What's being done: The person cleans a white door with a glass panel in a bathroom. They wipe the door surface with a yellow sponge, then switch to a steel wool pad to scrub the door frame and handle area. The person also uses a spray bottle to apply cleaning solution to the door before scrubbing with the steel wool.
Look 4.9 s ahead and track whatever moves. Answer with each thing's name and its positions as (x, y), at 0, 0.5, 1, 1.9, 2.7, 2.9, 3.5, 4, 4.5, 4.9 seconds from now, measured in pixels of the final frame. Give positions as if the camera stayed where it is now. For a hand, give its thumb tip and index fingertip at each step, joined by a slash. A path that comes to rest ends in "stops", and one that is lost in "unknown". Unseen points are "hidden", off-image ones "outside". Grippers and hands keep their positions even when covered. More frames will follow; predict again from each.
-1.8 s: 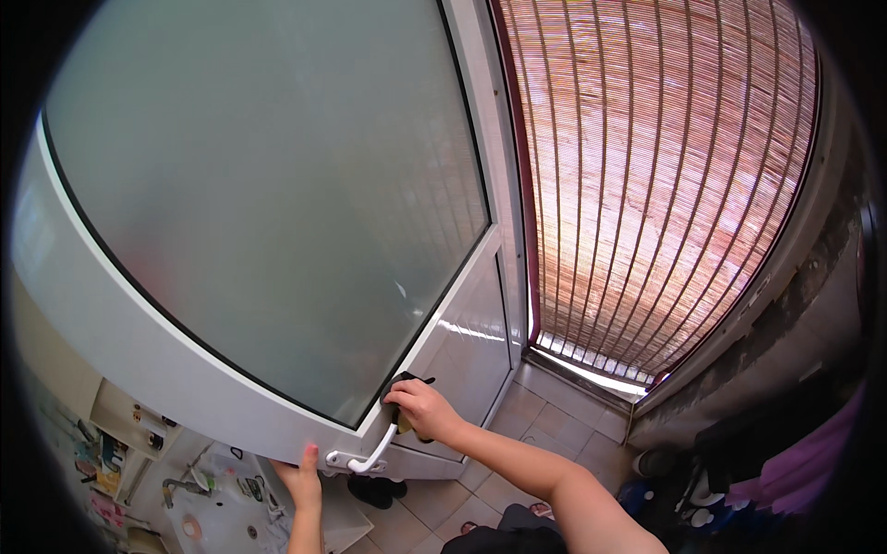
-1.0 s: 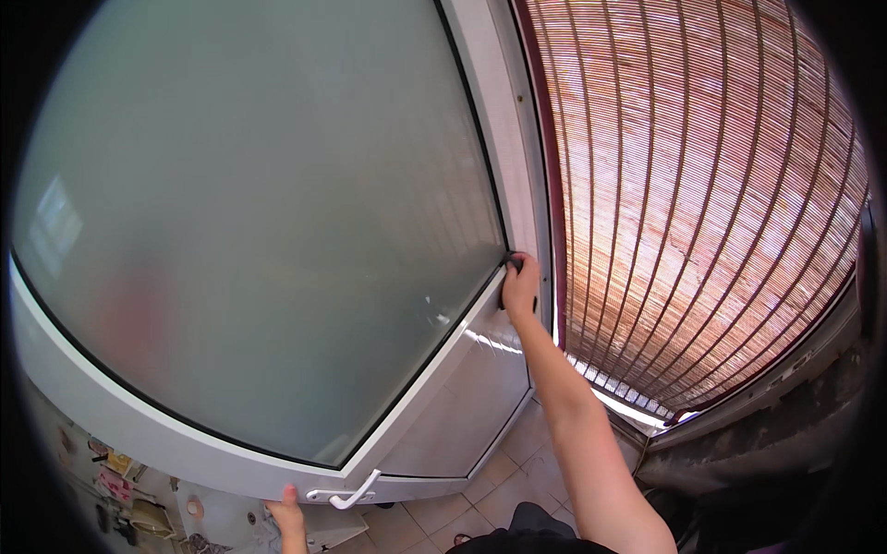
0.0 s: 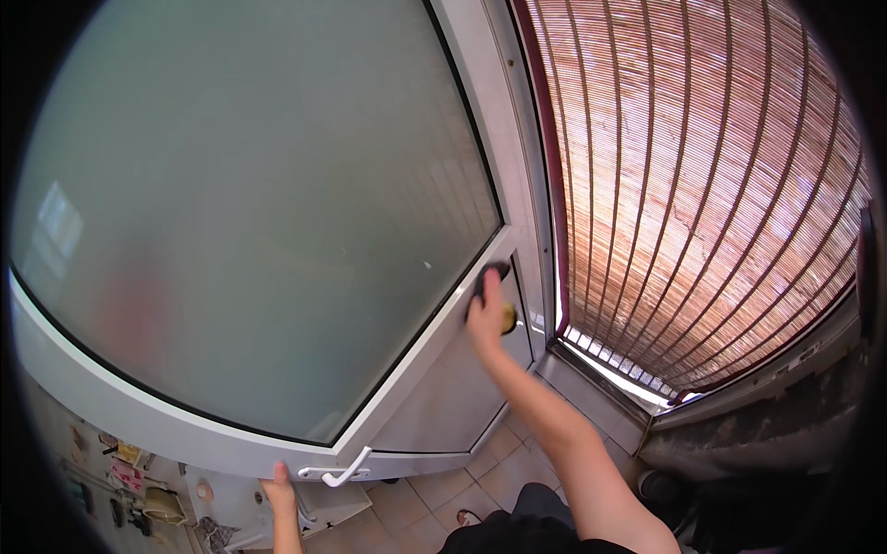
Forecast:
white door with frosted glass panel: (360, 284) (360, 287) (363, 288) (357, 291) (354, 292) (354, 291) (354, 290) (368, 313) stops
dark gray and yellow cleaning cloth: (493, 294) (394, 430) (426, 412) (403, 414) (398, 416) (404, 421) (398, 411) (457, 435) (502, 553) outside
left hand: (278, 459)/(263, 449) (276, 456)/(256, 441) (275, 450)/(255, 435) (275, 449)/(258, 432) (276, 445)/(259, 430) (276, 444)/(259, 429) (278, 442)/(261, 429) (324, 490)/(272, 457) (495, 551)/(515, 538) outside
right hand: (476, 299)/(488, 272) (400, 413)/(401, 402) (428, 391)/(435, 389) (405, 397)/(413, 395) (400, 401)/(408, 399) (405, 401)/(415, 400) (403, 392)/(411, 389) (462, 427)/(466, 416) outside/(518, 547) outside

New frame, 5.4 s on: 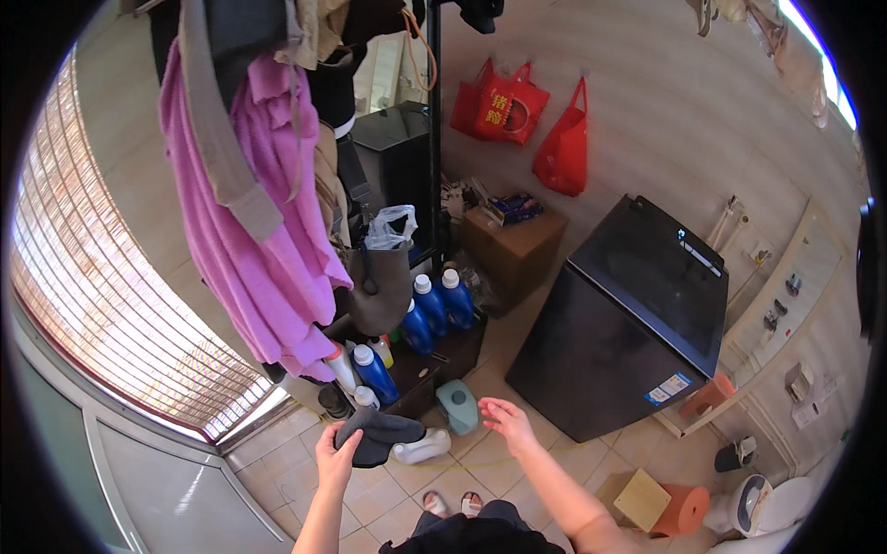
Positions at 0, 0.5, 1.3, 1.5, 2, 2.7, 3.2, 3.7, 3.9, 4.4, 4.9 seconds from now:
dark gray and yellow cleaning cloth: (376, 435) (398, 382) (427, 294) (447, 277) (459, 232) (455, 238) (461, 226) (466, 261) (449, 332) (454, 547) outside
steel wool pad: hidden hidden hidden hidden hidden hidden (447, 190) (474, 216) (463, 256) (422, 516) outside
left hand: (360, 432)/(352, 429) (394, 383)/(387, 372) (426, 294)/(413, 287) (441, 273)/(429, 266) (458, 239)/(451, 229) (452, 244)/(450, 235) (459, 235)/(456, 222) (465, 269)/(455, 261) (447, 339)/(432, 336) (420, 534)/(401, 532) outside
right hand: (490, 403)/(482, 399) (516, 350)/(511, 344) (487, 257)/(483, 254) (479, 240)/(476, 237) (454, 212)/(450, 206) (434, 230)/(432, 226) (454, 190)/(457, 184) (488, 210)/(492, 205) (483, 246)/(474, 236) (405, 492)/(376, 492) outside

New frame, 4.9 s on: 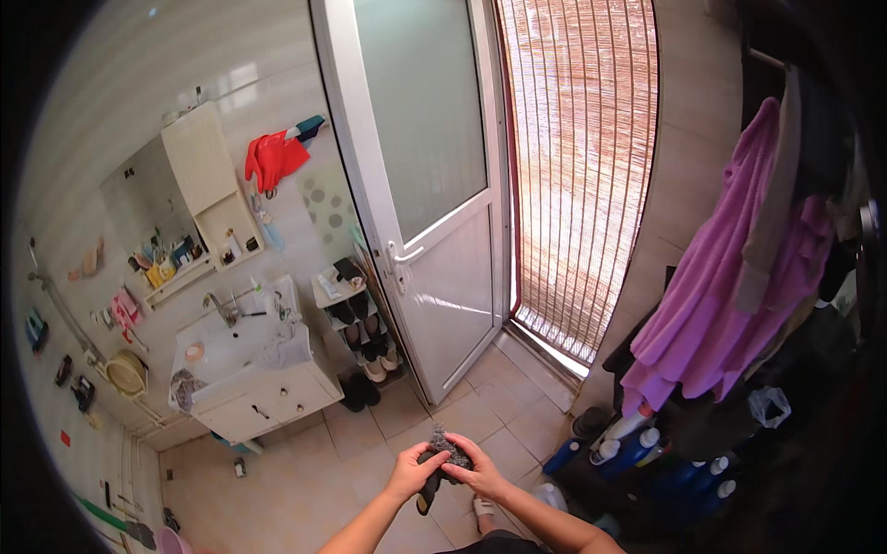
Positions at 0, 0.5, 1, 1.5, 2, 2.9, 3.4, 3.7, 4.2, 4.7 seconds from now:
white door with frosted glass panel: (441, 187) (441, 187) (430, 186) (422, 183) (423, 188) (426, 186) (419, 188) (417, 207) stops
dark gray and yellow cleaning cloth: (430, 482) (409, 344) (370, 298) (359, 282) (358, 280) (359, 280) (366, 287) (373, 326) (382, 314) (378, 314)
steel wool pad: (446, 454) (486, 357) (476, 306) (458, 252) (408, 255) (418, 250) (428, 247) (441, 254) (408, 272) (396, 249)
left hand: (446, 453)/(446, 449) (405, 314)/(401, 327) (381, 257)/(360, 251) (361, 253)/(345, 248) (356, 253)/(339, 251) (357, 255)/(340, 252) (351, 261)/(338, 260) (368, 308)/(355, 303) (388, 295)/(364, 287) (383, 286)/(361, 275)
right hand: (443, 467)/(446, 435) (488, 352)/(489, 348) (478, 299)/(480, 297) (456, 249)/(460, 247) (416, 257)/(417, 253) (425, 251)/(426, 249) (429, 251)/(430, 248) (442, 257)/(443, 252) (415, 274)/(409, 271) (403, 257)/(402, 257)

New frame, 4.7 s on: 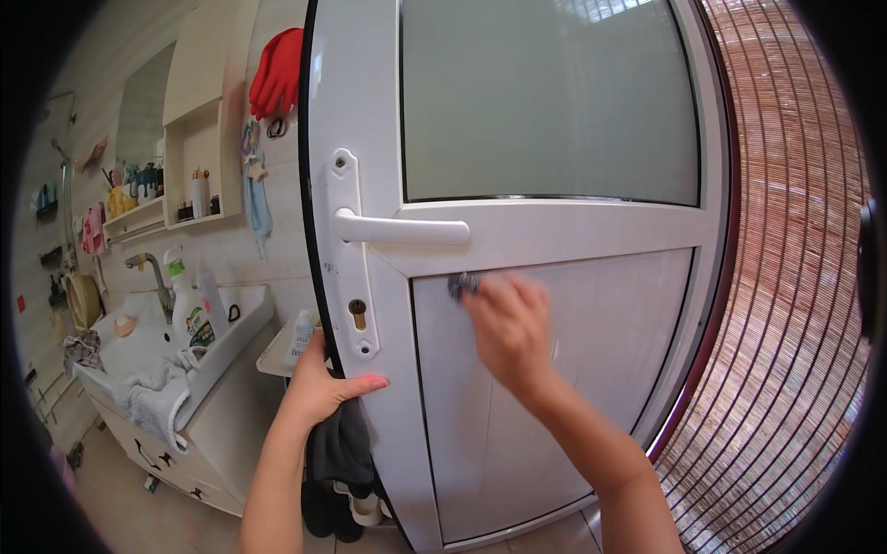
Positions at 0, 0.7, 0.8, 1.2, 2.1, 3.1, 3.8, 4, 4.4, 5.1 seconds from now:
white door with frosted glass panel: (554, 173) (582, 172) (584, 168) (568, 168) (521, 188) stops
dark gray and yellow cleaning cloth: (341, 446) (347, 459) (346, 457) (337, 453) (295, 452) (272, 477) (198, 421) (185, 418) (162, 410) (192, 423)
steel wool pad: (463, 285) (463, 337) (476, 285) (459, 293) (462, 411) (470, 455) (367, 481) (356, 482) (344, 486) (279, 451)
light gray towel: (150, 392) (150, 392) (150, 392) (150, 392) (150, 392) (150, 392) (150, 392) (150, 392) (136, 360) (120, 392)
left hand: (386, 381)/(351, 328) (394, 391)/(351, 336) (392, 389)/(349, 337) (388, 384)/(346, 332) (279, 400)/(273, 402) (246, 444)/(249, 422) (172, 373)/(171, 371) (151, 369)/(152, 368) (127, 361)/(124, 356) (189, 369)/(178, 352)
right hand: (475, 319)/(473, 315) (474, 344)/(476, 346) (480, 305)/(483, 308) (470, 320)/(471, 322) (468, 421)/(469, 417) (474, 465)/(476, 462) (381, 491)/(369, 489) (371, 494)/(358, 491) (361, 497)/(345, 495) (279, 450)/(276, 442)

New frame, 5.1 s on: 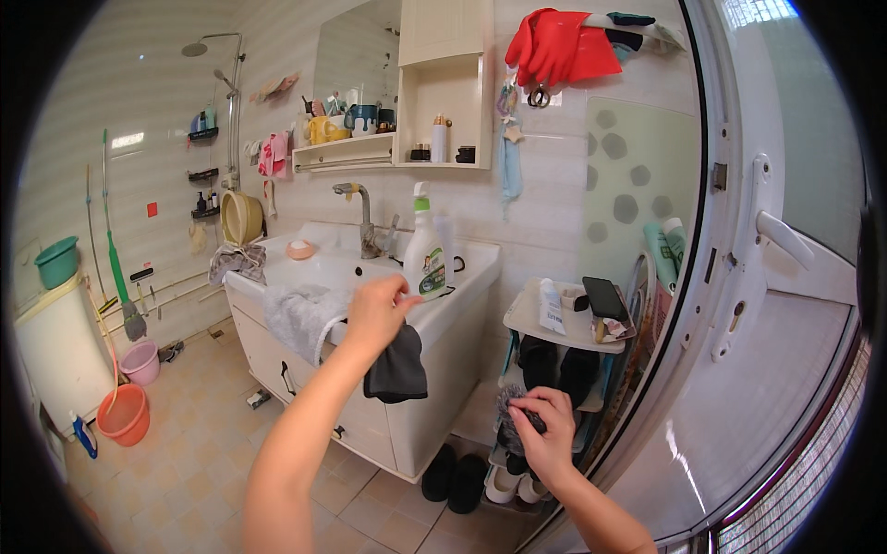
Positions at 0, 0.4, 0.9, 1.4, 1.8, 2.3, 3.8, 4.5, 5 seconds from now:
dark gray and yellow cleaning cloth: (395, 367) (402, 378) (410, 377) (413, 379) (420, 382) (410, 381) (377, 365) (369, 360) (368, 355)
steel wool pad: (516, 413) (438, 343) (442, 335) (444, 335) (448, 338) (442, 335) (414, 321) (405, 319) (405, 310)
white spray bottle with green nozzle: (424, 252) (424, 252) (424, 252) (416, 252) (429, 254) (509, 320) (794, 437) (826, 422) (820, 434)
left hand: (412, 309)/(403, 289) (446, 359)/(443, 288) (435, 329)/(419, 317) (437, 329)/(423, 316) (446, 333)/(432, 319) (435, 335)/(415, 323) (397, 313)/(380, 308) (388, 310)/(375, 304) (391, 296)/(383, 285)
right hand: (514, 411)/(518, 403) (442, 322)/(453, 312) (427, 249)/(449, 231) (413, 242)/(450, 204) (425, 221)/(440, 215) (534, 275)/(551, 234) (752, 400)/(751, 377) (811, 376)/(811, 369) (794, 389)/(791, 378)

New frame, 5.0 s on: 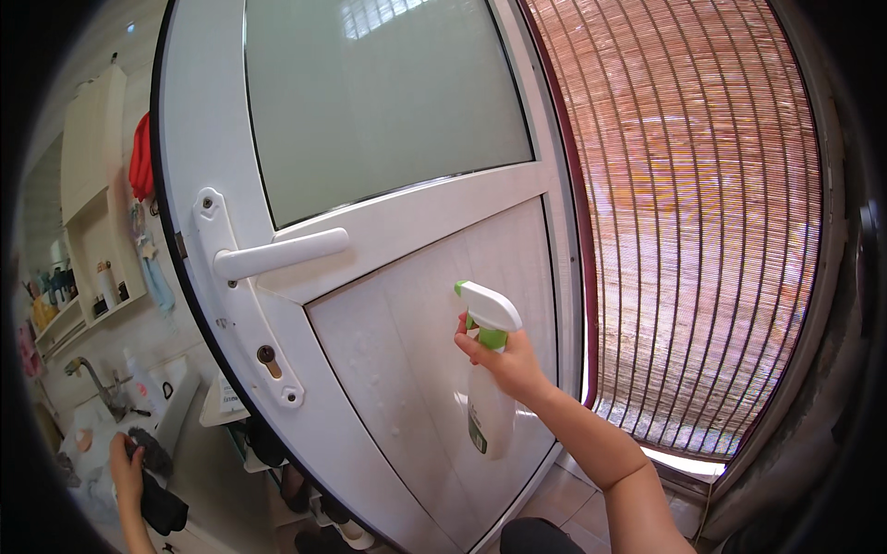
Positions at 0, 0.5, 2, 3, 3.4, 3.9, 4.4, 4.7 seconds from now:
white door with frosted glass panel: (416, 163) (416, 163) (402, 173) (394, 194) (383, 191) (383, 191) (393, 173) (387, 174)
steel wool pad: (150, 454) (294, 523) (310, 497) (298, 492) (307, 484) (394, 480) (369, 383) (361, 375)
white spray bottle with green nozzle: (488, 382) (520, 354) (562, 333) (600, 493) (593, 496) (593, 496) hidden hidden
left hand: (135, 449)/(125, 443) (281, 497)/(272, 495) (299, 455)/(293, 453) (271, 447)/(269, 439) (280, 466)/(272, 456) (401, 464)/(392, 453) (299, 385)/(247, 359) (295, 384)/(245, 364)
right hand: (458, 336)/(457, 323) (512, 302)/(514, 289) (545, 301)/(550, 288) (599, 505)/(611, 496) (627, 471)/(639, 450) (402, 510)/(394, 474) (377, 411)/(361, 384) (369, 398)/(357, 383)

